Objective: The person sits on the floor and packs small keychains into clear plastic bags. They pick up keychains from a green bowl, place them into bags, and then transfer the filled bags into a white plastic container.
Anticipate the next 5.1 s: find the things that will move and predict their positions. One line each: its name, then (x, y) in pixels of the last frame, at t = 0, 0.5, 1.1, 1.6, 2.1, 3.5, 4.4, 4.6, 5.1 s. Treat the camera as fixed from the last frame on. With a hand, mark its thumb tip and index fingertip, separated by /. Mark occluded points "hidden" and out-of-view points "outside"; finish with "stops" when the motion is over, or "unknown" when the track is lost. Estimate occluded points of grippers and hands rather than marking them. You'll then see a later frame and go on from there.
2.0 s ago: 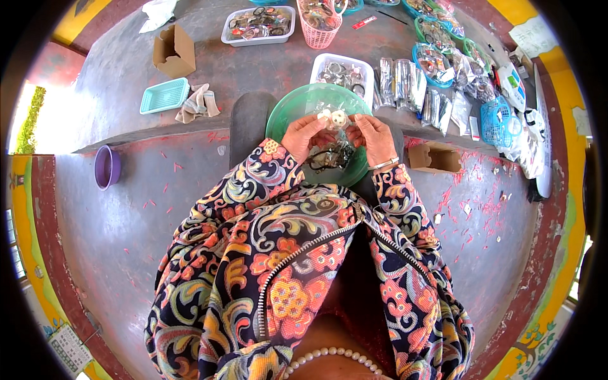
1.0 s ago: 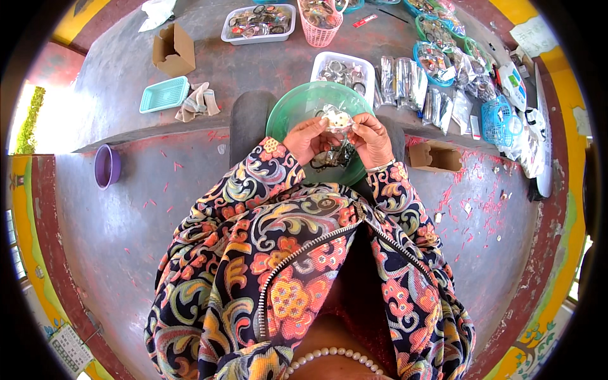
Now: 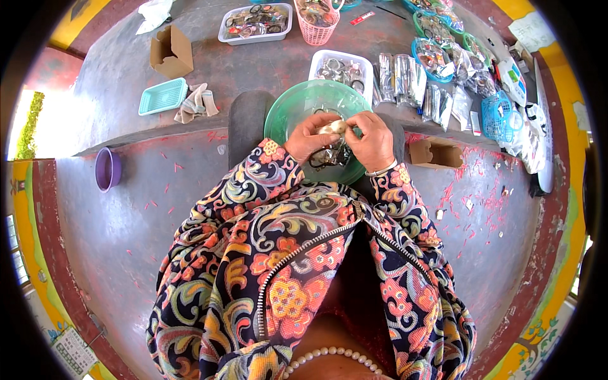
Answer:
left hand: (335, 137)/(338, 120) (333, 136)/(335, 121) (329, 138)/(334, 113) (331, 131)/(337, 117) (327, 128)/(332, 118) (324, 129)/(320, 116) (330, 134)/(331, 116) (327, 134)/(328, 119) (325, 134)/(329, 120)
right hand: (352, 128)/(354, 124) (349, 129)/(351, 122) (350, 126)/(348, 126) (352, 126)/(351, 122) (349, 126)/(349, 120) (352, 128)/(351, 126) (348, 135)/(351, 128) (348, 134)/(351, 129) (344, 138)/(347, 130)

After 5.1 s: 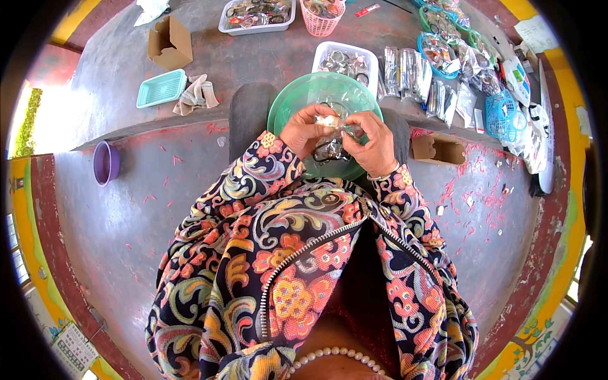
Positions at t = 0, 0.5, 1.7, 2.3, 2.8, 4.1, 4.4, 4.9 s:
left hand: (328, 130)/(333, 115) (332, 130)/(333, 118) (334, 128)/(338, 110) (323, 113)/(331, 108) (320, 109)/(331, 109) (331, 120)/(341, 118) stops
right hand: (348, 134)/(351, 125) (346, 129)/(349, 127) (354, 123)/(356, 118) (357, 122)/(356, 116) (363, 119)/(359, 115) (359, 121)/(359, 121) (357, 116)/(355, 120) (352, 117)/(350, 119)

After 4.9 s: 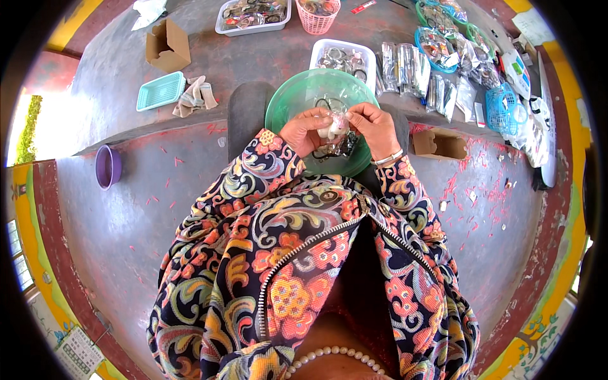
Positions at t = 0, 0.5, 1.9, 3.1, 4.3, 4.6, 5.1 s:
white charm hair tie in clear bag: (335, 125) (334, 125) (332, 127) (337, 118) (337, 112) stops
right hand: (350, 114)/(348, 117) (347, 115)/(345, 115) (348, 124)/(351, 126) (347, 125)/(348, 121) (354, 115)/(355, 106) (358, 113)/(362, 102) (352, 121)/(354, 112)

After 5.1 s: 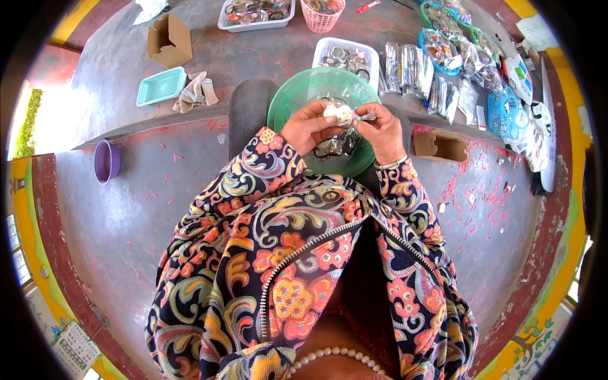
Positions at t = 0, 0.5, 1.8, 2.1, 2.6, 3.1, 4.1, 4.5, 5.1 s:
white charm hair tie in clear bag: (340, 114) (338, 119) (390, 92) (374, 78) (370, 78) (365, 79) hidden hidden hidden
pink disc hair tie in clear bag: hidden hidden (321, 120) (321, 120) (321, 120) (321, 120) (321, 120) (321, 120) (321, 135)
left hand: (331, 117)/(338, 107) (333, 125)/(337, 108) (342, 175)/(341, 179) (340, 172)/(339, 180) (347, 172)/(343, 179) (346, 177)/(343, 183) (318, 107)/(319, 104) (315, 110)/(324, 101) (319, 120)/(323, 110)
right hand: (355, 122)/(357, 113) (357, 128)/(357, 120) (404, 96)/(403, 95) (387, 80)/(383, 82) (378, 84)/(374, 82) (369, 84)/(371, 80) (363, 108)/(365, 97) (364, 109)/(370, 91) (361, 106)/(367, 89)

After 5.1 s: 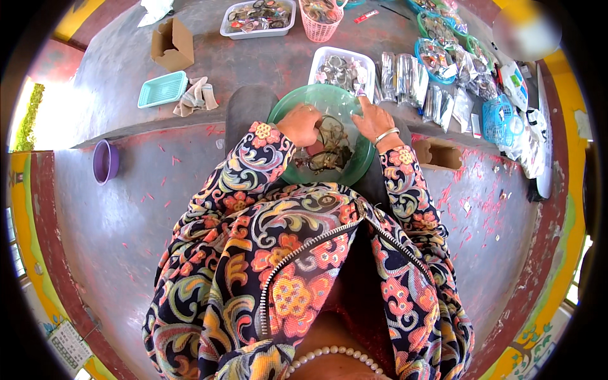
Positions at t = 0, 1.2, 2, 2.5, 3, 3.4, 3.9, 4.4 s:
pink disc hair tie in clear bag: (315, 143) (324, 129) (330, 129) (329, 114) (340, 120) (333, 134) stops
green plastic bowl: (321, 138) (330, 138) (330, 150) (323, 146) stops
left hand: (314, 129)/(318, 120) (316, 117)/(320, 114) (319, 113)/(322, 109) (312, 103)/(316, 100) (320, 106)/(328, 116) (333, 122)/(337, 127) stops
right hand: (355, 116)/(361, 99) (361, 117)/(368, 107) (357, 127)/(358, 115) (357, 118)/(357, 89) (354, 121)/(352, 118) (348, 124)/(344, 125) stops

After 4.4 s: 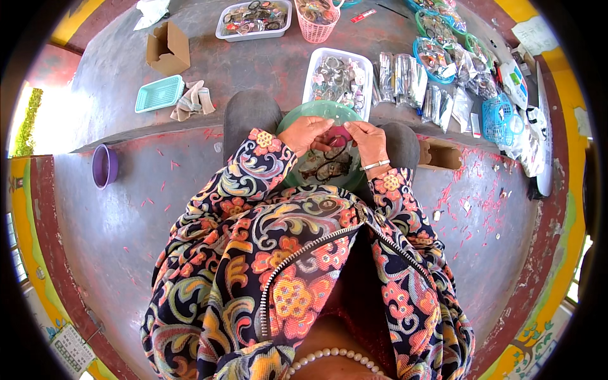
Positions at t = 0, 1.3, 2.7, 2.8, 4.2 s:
pink disc hair tie in clear bag: (335, 138) (335, 130) (357, 87) (352, 86) (322, 85)
left hand: (330, 122)/(335, 129) (329, 119)/(333, 125) (333, 137)/(335, 148) (335, 139)/(335, 150) (302, 100)/(310, 110)
right hand: (348, 124)/(346, 124) (352, 119)/(347, 123) (366, 84)/(364, 87) (361, 82)/(360, 84) (324, 172)/(317, 164)

